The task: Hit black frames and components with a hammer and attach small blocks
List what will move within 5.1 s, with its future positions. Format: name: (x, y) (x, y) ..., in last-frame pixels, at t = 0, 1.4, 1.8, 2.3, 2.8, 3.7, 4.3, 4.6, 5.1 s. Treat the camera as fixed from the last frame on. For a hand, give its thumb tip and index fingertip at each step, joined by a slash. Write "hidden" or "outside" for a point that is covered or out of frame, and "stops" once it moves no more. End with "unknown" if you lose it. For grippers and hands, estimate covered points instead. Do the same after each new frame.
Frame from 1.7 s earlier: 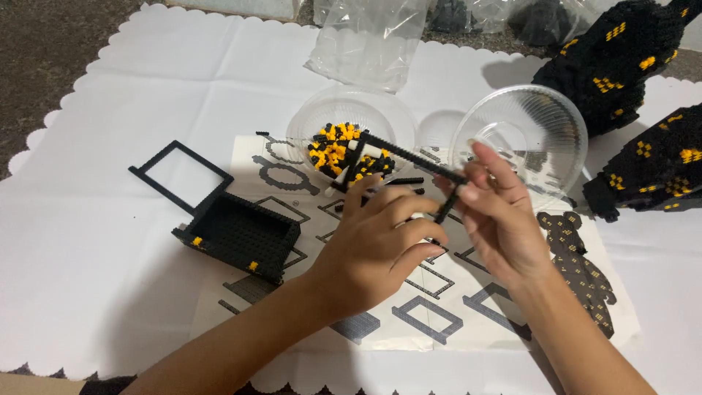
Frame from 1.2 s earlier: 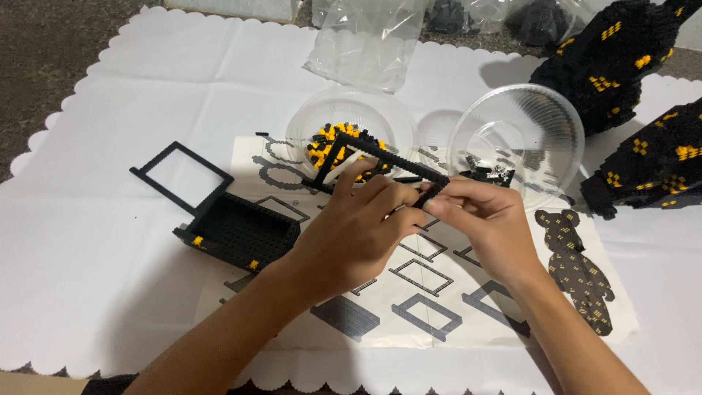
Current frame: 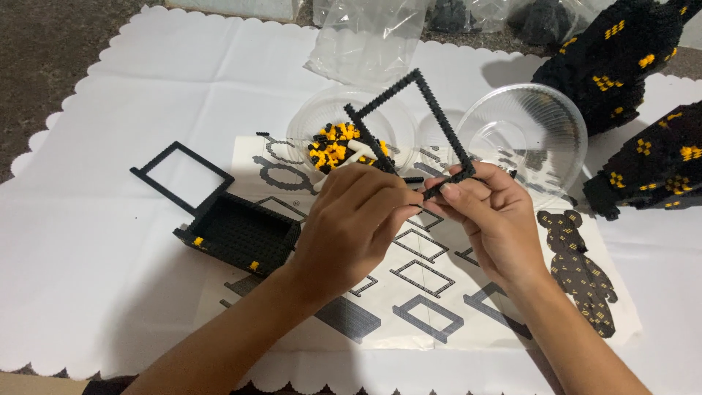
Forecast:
black rectangular block frame: (409, 137) (418, 139) (410, 144) (412, 142) (415, 142) (400, 152) (435, 132) (425, 136) (430, 140)
left hand: (417, 204)/(412, 204) (411, 199)/(403, 214) (407, 201)/(399, 216) (404, 204)/(402, 216) (408, 202)/(400, 216) (395, 213)/(397, 225) (411, 203)/(401, 172) (417, 210)/(409, 193) (407, 205)/(413, 196)
right hand: (452, 192)/(462, 169) (443, 197)/(444, 188) (441, 200)/(441, 191) (442, 198)/(443, 192) (442, 199)/(450, 196) (424, 207)/(430, 193) (457, 186)/(455, 174) (449, 190)/(448, 175) (440, 200)/(444, 180)

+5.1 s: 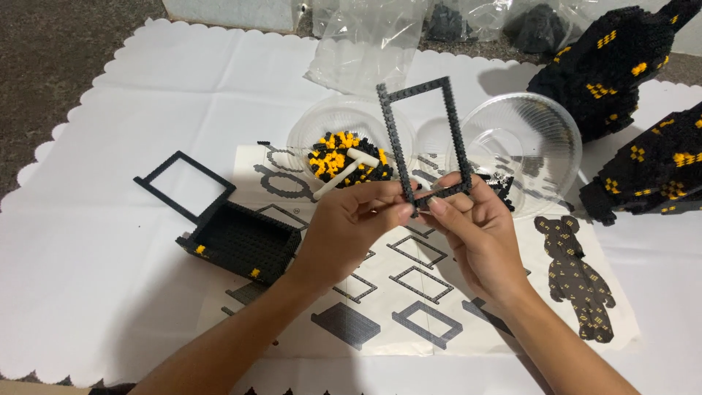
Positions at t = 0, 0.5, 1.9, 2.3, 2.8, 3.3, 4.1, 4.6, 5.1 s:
black rectangular block frame: (426, 145) (427, 143) (421, 147) (379, 238) (368, 247) (378, 240) stops
small white hammer: (346, 171) (346, 171) (346, 171) (346, 171) (343, 161) (340, 161) (412, 232) (404, 221) (398, 215)
left hand: (403, 209)/(410, 200) (403, 200)/(409, 192) (407, 215)/(403, 202) (330, 132)/(321, 128) (319, 167)/(314, 164) (311, 167)/(320, 165) (365, 228)/(359, 251) (360, 217)/(359, 245) (342, 229)/(350, 241)
right hand: (436, 204)/(440, 185) (432, 205)/(439, 184) (429, 209)/(429, 194) (422, 263)/(400, 231) (412, 276)/(398, 213) (424, 264)/(410, 214) (425, 266)/(408, 209) (420, 266)/(412, 194) (430, 269)/(424, 193)

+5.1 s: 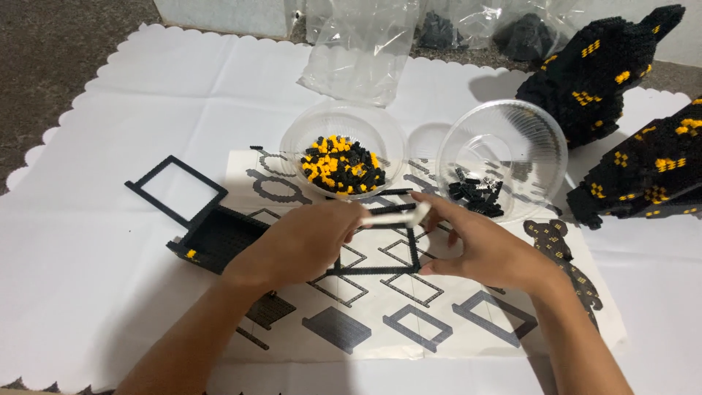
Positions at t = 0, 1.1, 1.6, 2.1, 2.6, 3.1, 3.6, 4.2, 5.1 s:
small white hammer: (393, 219) (359, 220) (420, 254) (412, 257) (401, 263) (364, 267) (314, 278) (314, 265) (370, 234)
left hand: (338, 234)/(347, 246) (315, 284)/(338, 238) (354, 310)/(390, 264) (359, 309)/(386, 265) (342, 332)/(365, 274) (323, 327)/(338, 280) (258, 360)/(291, 289) (278, 342)/(292, 286) (326, 290)/(347, 237)
right hand: (425, 273)/(418, 198) (435, 273)/(418, 207) (430, 276)/(414, 216) (423, 275)/(406, 219) (422, 267)/(400, 221) (418, 266)/(394, 219) (418, 265)/(393, 219) (417, 266)/(395, 222) (419, 265)/(398, 210)

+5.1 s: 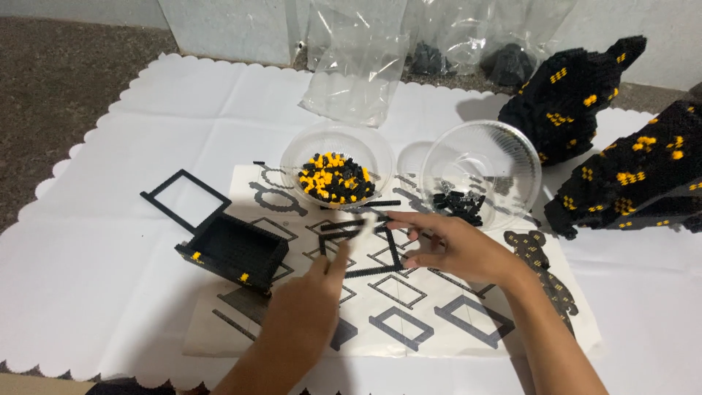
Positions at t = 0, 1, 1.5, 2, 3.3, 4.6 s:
black rectangular block frame: (358, 249) (369, 241) (360, 263) (378, 273) (378, 219) (385, 218)
small white hammer: (361, 235) (326, 162) (320, 173) (303, 174) stops
left hand: (321, 288)/(341, 239) (296, 178)/(303, 166) (292, 169)/(302, 170) (343, 196)/(355, 199) (353, 188)/(356, 186) (142, 176)/(158, 168)
right hand: (406, 264)/(387, 214) (408, 270)/(400, 199) (396, 260)/(382, 227) (403, 254)/(395, 241) (432, 208)/(435, 183) (431, 200)/(430, 186)

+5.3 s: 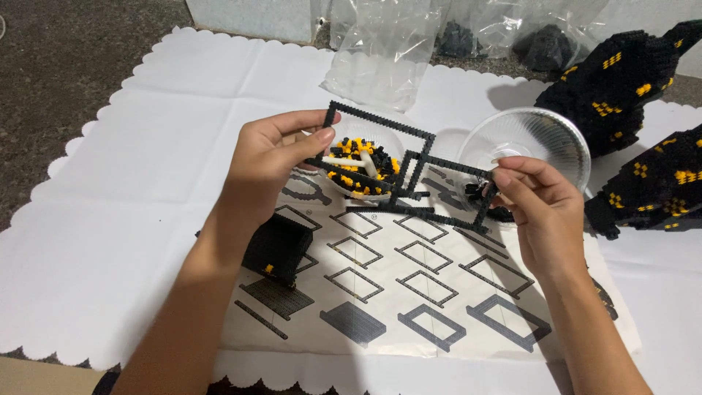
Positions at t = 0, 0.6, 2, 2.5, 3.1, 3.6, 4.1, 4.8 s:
black rectangular block frame: (448, 193) (409, 224) (390, 260) (379, 262) (376, 256) (359, 252) (274, 218) hidden
black rectangular block frame: (371, 147) (345, 123) hidden hidden hidden hidden hidden hidden
black block box with yellow accents: (274, 248) (274, 248) (257, 238) (257, 238) (256, 238) (230, 209) (230, 209) (267, 239)
left hand: (330, 136)/(334, 116) (304, 122)/(296, 76) (210, 212)/(214, 200) (209, 213)/(214, 200) (209, 216)/(214, 201) (305, 278)/(306, 226) (255, 262)/(266, 251) (236, 256)/(246, 255)
right hand: (499, 176)/(502, 164) (453, 203)/(447, 192) (422, 241)/(410, 231) (414, 246)/(406, 224) (416, 241)/(409, 211) (409, 238)/(399, 212) (405, 237)/(384, 217) (409, 238)/(387, 227)

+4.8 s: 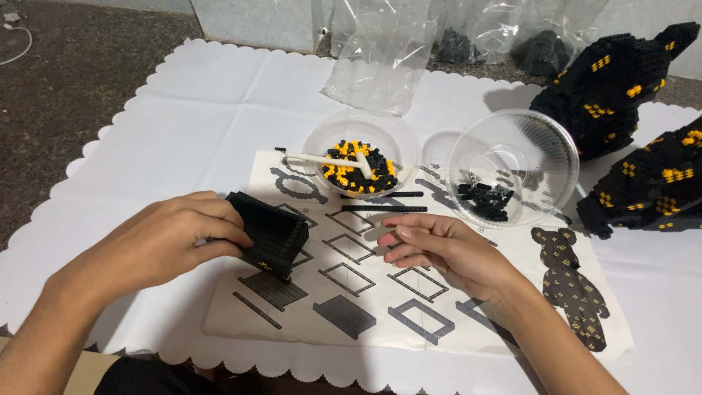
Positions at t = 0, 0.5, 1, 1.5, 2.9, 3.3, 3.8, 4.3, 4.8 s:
black block box with yellow accents: (267, 234) (267, 233) (266, 234) (255, 224) (222, 202) stops
left hand: (238, 249)/(247, 249) (233, 246)/(246, 249) (229, 248)/(245, 251) (246, 252)/(236, 252) (369, 190)/(359, 198) (363, 187)/(361, 185) (355, 202)/(376, 177) (354, 199)/(377, 188) (347, 190)/(363, 181)
right hand: (401, 234)/(382, 225) (412, 219)/(393, 213) (417, 212)/(402, 209) (427, 204)/(413, 202) (452, 181)/(454, 174) (454, 182)/(456, 171) (486, 190)/(480, 167) (481, 188)/(477, 166) (478, 187)/(476, 168)

